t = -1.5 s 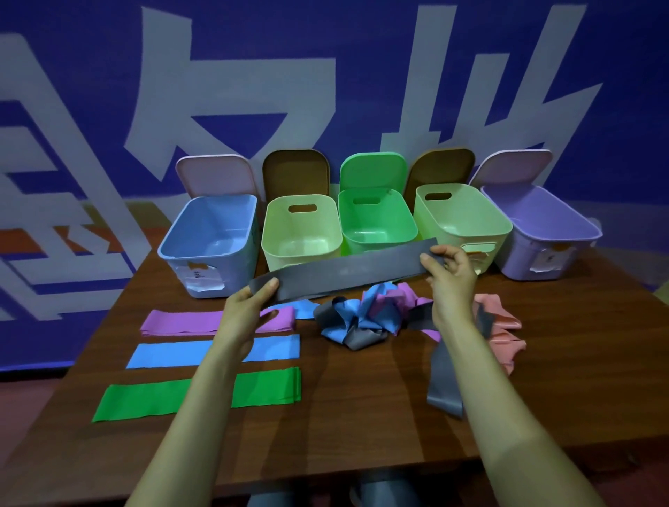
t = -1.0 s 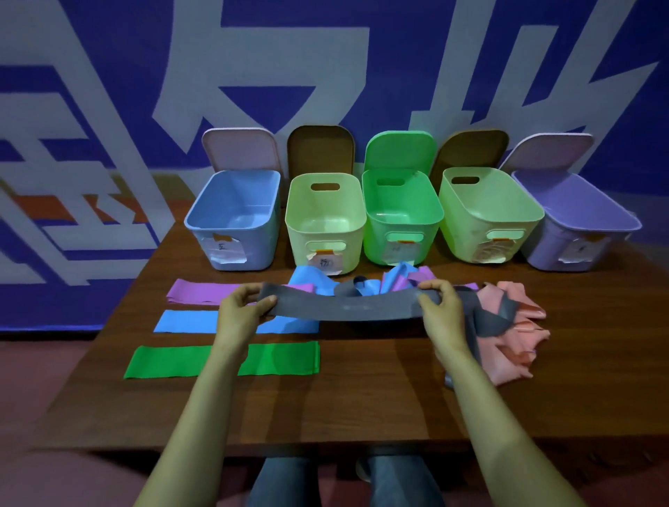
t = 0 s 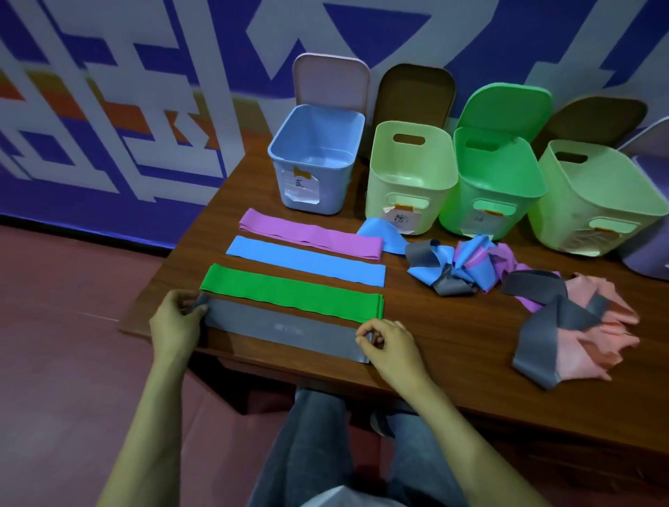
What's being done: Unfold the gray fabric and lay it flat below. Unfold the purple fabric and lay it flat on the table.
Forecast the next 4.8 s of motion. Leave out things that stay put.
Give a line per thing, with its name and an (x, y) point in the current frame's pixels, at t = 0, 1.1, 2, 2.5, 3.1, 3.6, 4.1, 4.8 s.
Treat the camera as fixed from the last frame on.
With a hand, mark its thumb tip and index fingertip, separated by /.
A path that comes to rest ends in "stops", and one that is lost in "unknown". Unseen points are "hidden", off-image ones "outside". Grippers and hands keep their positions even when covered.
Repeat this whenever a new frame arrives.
purple fabric band: (493, 256) (493, 256) (493, 256) (477, 231) (532, 235) (531, 218) (491, 270) (470, 250)
gray fabric band: (445, 281) (445, 281) (473, 263) (504, 265) (548, 298) (599, 292) stops
bunch of blue fabric bands: (456, 263) (456, 263) (485, 245) (495, 227) (534, 236) (536, 237) (547, 236) (571, 212)
left hand: (204, 307)/(195, 298) (424, 298)/(412, 277) (466, 256)/(457, 252) (469, 245)/(481, 232) (514, 258)/(479, 214) (530, 218)/(521, 172) (513, 213)/(475, 212) (505, 185)/(516, 177)
right hand: (358, 337)/(356, 341) (461, 311)/(464, 299) (536, 279)/(537, 274) (491, 242)/(499, 217) (602, 190)/(607, 184) (622, 171)/(609, 162) (557, 185)/(544, 186) (534, 222)/(540, 161)

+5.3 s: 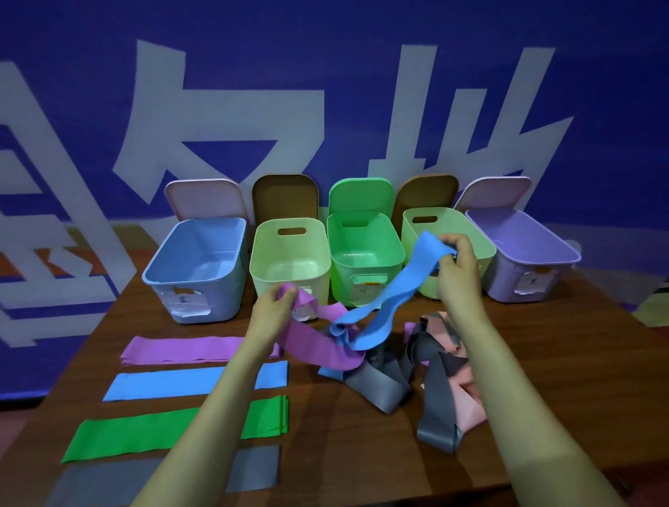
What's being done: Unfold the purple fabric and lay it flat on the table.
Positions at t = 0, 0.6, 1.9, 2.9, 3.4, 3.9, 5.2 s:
purple fabric band: (311, 337) (334, 288) (345, 327) (368, 329) (350, 283) (353, 346) (350, 306)
bunch of blue fabric bands: (387, 301) (371, 354) stops
left hand: (293, 287)/(297, 293) (356, 254)/(367, 254) (297, 306)/(300, 312) (360, 287)/(351, 275) (317, 226)/(318, 221) (291, 303)/(296, 297) (311, 243)/(313, 238)
right hand: (444, 262)/(434, 243) (359, 312)/(367, 263) (399, 294)/(391, 271) (374, 281)/(362, 276) (355, 330)/(355, 310) (393, 290)/(381, 287) (361, 329)/(360, 322)

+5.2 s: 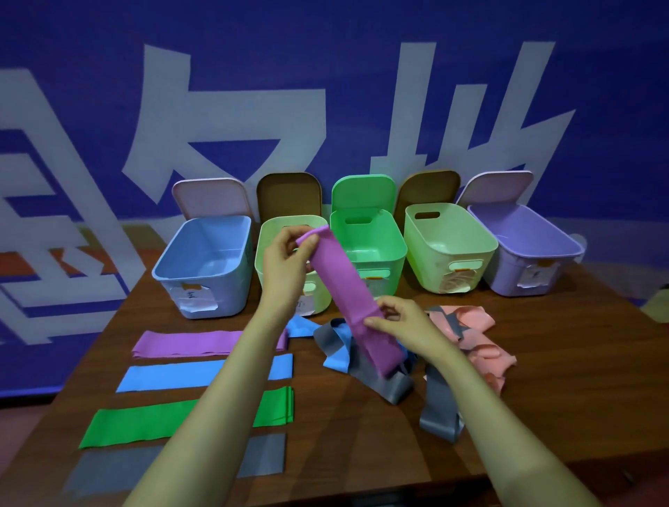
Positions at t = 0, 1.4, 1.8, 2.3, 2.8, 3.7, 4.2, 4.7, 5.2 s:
purple fabric band: (352, 298) (378, 334) (378, 336) (371, 336) (372, 327) (362, 310) (369, 342) (379, 357) (367, 344)
left hand: (313, 237)/(315, 232) (364, 301)/(363, 305) (371, 342)/(366, 331) (337, 332)/(323, 325) (319, 296)/(312, 293) (290, 260)/(291, 271) (295, 305)/(296, 315) (371, 351)/(345, 348) (348, 327)/(351, 305)
right hand: (363, 320)/(362, 314) (370, 315)/(364, 298) (386, 329)/(370, 305) (403, 328)/(408, 333) (410, 354)/(415, 344) (410, 324)/(409, 324) (419, 340)/(423, 324) (420, 354)/(437, 349) (369, 342)/(367, 291)

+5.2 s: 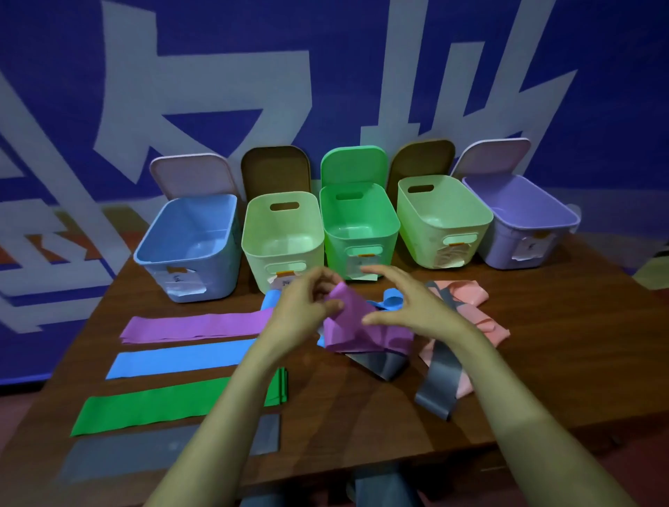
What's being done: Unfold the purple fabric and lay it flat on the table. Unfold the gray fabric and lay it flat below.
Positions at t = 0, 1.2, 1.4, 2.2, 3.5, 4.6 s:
purple fabric band: (358, 324) (268, 299) (224, 303) (203, 326) stops
left hand: (338, 307)/(341, 284) (182, 291)/(187, 280) (141, 311)/(153, 301) (126, 326)/(139, 322) (403, 364)/(393, 338) (330, 316)/(325, 307)
right hand: (361, 321)/(357, 269) (341, 297)/(335, 295) (292, 292)/(289, 283) (268, 313)/(261, 317) (438, 366)/(440, 337) (405, 324)/(404, 314)

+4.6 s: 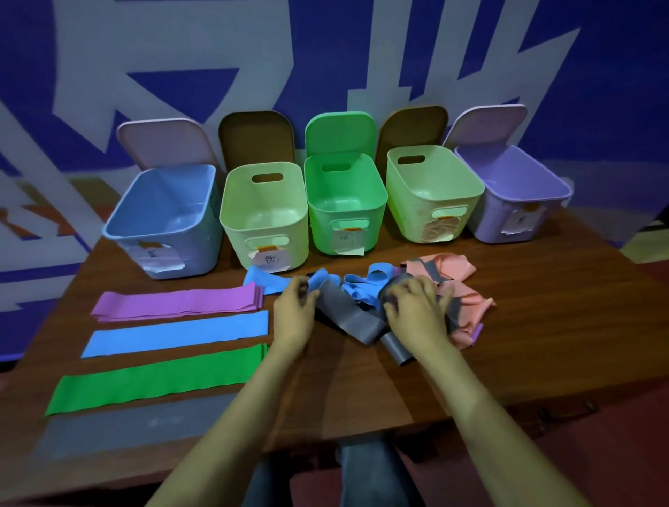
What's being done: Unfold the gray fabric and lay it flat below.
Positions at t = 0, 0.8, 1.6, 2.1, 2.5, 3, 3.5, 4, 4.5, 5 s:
gray fabric band: (347, 310) (343, 288) (349, 300) (346, 275) (339, 256) (334, 284) (345, 285) (328, 219) (326, 260) (337, 298)
bunch of blue fabric bands: (355, 285) (314, 289) (338, 305) (351, 296) (352, 286) (352, 296) (358, 293) (371, 298) (361, 307) (374, 266)
left hand: (314, 292)/(309, 283) (315, 259)/(307, 279) (344, 269)/(353, 278) (339, 273)/(336, 277) (321, 241)/(326, 238) (331, 270)/(312, 270) (336, 272)/(335, 279) (306, 204)/(313, 204) (288, 200)/(292, 206) (299, 260)/(296, 262)
right hand: (390, 299)/(390, 289) (354, 270)/(344, 267) (366, 289)/(344, 264) (370, 267)/(354, 249) (360, 275)/(355, 262) (371, 254)/(356, 255) (376, 245)/(364, 251) (393, 262)/(387, 266) (360, 276)/(358, 277) (413, 215)/(400, 207)

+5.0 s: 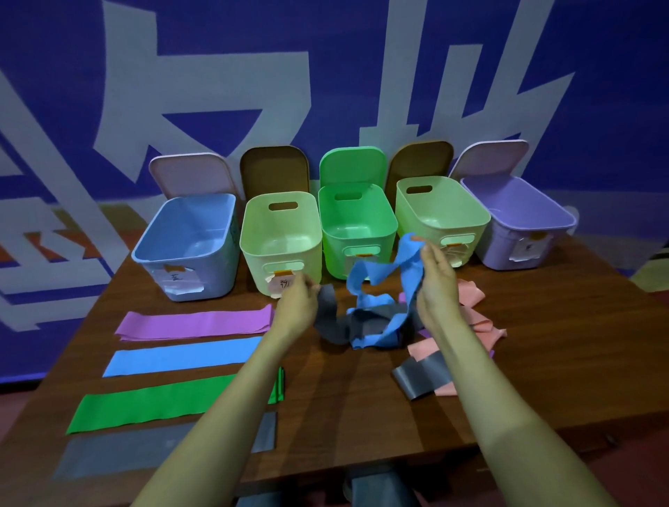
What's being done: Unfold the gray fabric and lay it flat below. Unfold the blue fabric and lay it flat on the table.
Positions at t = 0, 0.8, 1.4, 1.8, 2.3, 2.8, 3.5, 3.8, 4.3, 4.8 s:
gray fabric band: (350, 322) (329, 261) (322, 286) (334, 269) (297, 241) (247, 327) (160, 448) (160, 450) (160, 450) (176, 441)
bunch of blue fabric bands: (387, 291) (385, 323) stops
left hand: (314, 284)/(311, 286) (256, 238)/(254, 229) (261, 229)/(273, 224) (313, 208)/(328, 202) (212, 189)/(219, 174) (145, 320)/(148, 312) (46, 449)/(43, 437) (50, 456)/(50, 447) (51, 465)/(44, 460) (174, 423)/(164, 407)
right hand: (424, 243)/(412, 236) (365, 274)/(378, 268) (365, 314)/(365, 305) (320, 275)/(333, 239) (351, 282)/(349, 279) (333, 319)/(330, 316) (257, 422)/(259, 414) (254, 425)/(258, 416) (250, 428)/(255, 420) (272, 391)/(270, 376)

